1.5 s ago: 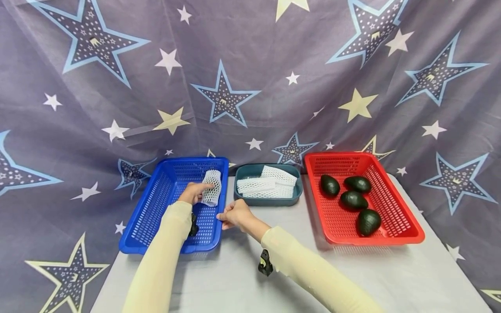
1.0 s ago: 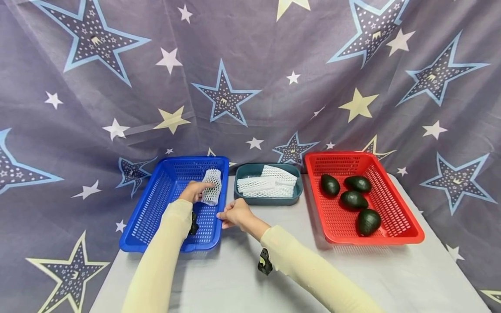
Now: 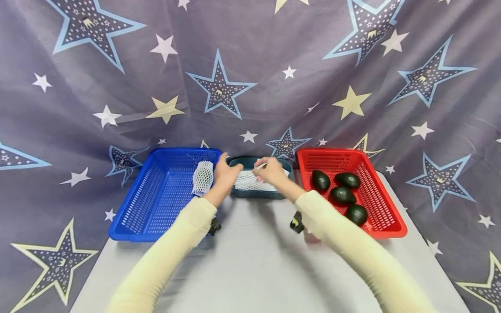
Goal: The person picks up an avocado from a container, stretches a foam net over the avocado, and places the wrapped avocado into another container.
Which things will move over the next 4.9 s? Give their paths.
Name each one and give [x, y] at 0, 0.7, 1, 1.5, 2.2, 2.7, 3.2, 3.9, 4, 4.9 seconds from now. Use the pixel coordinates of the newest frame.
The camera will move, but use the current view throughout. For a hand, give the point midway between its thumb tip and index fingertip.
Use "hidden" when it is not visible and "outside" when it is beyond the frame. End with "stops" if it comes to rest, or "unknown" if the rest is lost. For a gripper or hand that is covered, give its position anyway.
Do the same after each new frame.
dark green avocado: [320, 180] [320, 180] [320, 180] [320, 180] [318, 180] [318, 180] [316, 180] [323, 160] [323, 158] [297, 157]
left hand: [227, 159] [301, 195] [302, 197] [301, 198] [301, 198] [301, 199] [301, 199] [300, 200] [300, 200] [275, 173]
right hand: [247, 169] [299, 144] [306, 151] [313, 161] [312, 176] [309, 182] [307, 185] [313, 161] [314, 159] [292, 157]

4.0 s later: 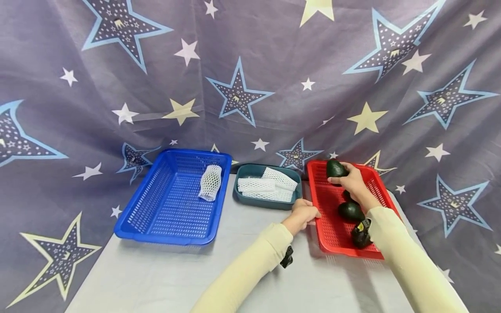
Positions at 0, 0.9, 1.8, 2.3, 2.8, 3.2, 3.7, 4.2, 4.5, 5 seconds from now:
dark green avocado: [336, 170] [312, 168] [283, 190] [277, 200] [273, 208] [270, 216] [269, 219] stops
left hand: [310, 211] [286, 182] [266, 185] [261, 196] [258, 206] [255, 211] [255, 216] stops
right hand: [325, 171] [305, 168] [280, 189] [277, 196] [273, 206] [271, 212] [269, 215] [269, 216] [270, 203] [264, 178]

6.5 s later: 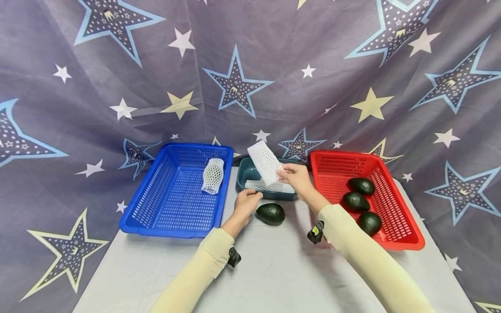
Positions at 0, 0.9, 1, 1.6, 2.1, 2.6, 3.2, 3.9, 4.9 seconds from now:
white foam net: [266, 163] [275, 180] [276, 181] [274, 181] [268, 185] [277, 192] [272, 192] [270, 194] [253, 202]
left hand: [253, 193] [263, 187] [264, 188] [262, 187] [267, 198] [265, 192] [265, 194] [257, 191] [243, 210]
right hand: [271, 170] [276, 189] [277, 190] [275, 189] [270, 185] [271, 192] [271, 192] [267, 189] [257, 197]

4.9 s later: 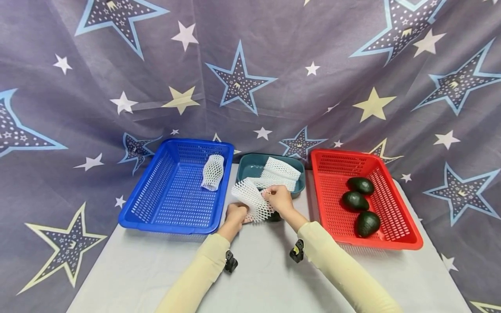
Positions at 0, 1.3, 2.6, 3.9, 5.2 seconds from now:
white foam net: [254, 200] [276, 202] [276, 204] [274, 209] [275, 202]
left hand: [243, 207] [265, 205] [258, 203] [255, 210] [259, 203]
right hand: [257, 195] [282, 196] [280, 203] [280, 212] [272, 208]

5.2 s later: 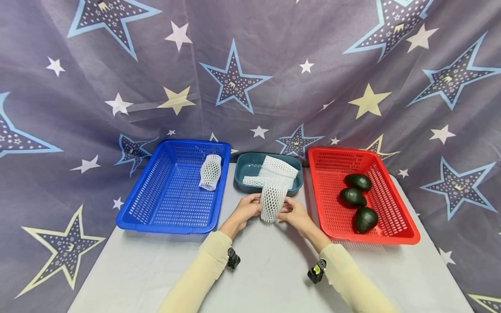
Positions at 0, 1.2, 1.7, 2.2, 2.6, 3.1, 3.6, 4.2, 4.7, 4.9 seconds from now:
dark green avocado: [272, 204] [275, 186] [276, 187] [275, 186] [268, 186] [259, 178] [230, 161] [206, 155] [199, 158] [198, 158]
white foam net: [272, 201] [276, 184] [276, 186] [275, 186] [268, 185] [260, 175] [231, 156] [206, 151] [200, 154] [199, 155]
left hand: [257, 201] [262, 192] [263, 194] [261, 192] [259, 188] [251, 178] [224, 161] [200, 155] [193, 158] [191, 159]
right hand: [270, 206] [272, 192] [273, 192] [272, 192] [271, 191] [263, 183] [235, 175] [216, 193] [214, 199] [214, 200]

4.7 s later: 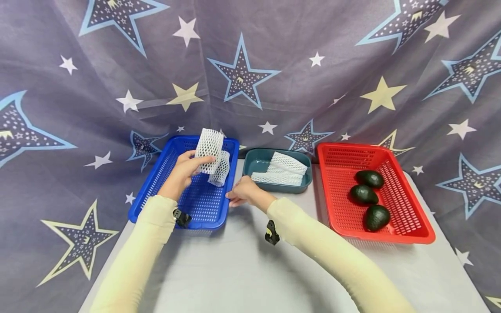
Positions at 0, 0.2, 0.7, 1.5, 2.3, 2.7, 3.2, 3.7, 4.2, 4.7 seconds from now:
dark green avocado: [207, 155] [206, 155] [201, 160] [201, 165] stops
white foam net: [208, 151] [207, 152] [201, 158] [201, 163] stops
left hand: [201, 154] [200, 155] [195, 161] [188, 167] [188, 169] [188, 169] [186, 165] [208, 142] [259, 152] [314, 190]
right hand: [223, 195] [222, 196] [222, 197] [223, 197] [223, 196] [223, 197] [223, 196] [230, 181] [280, 140] [325, 148]

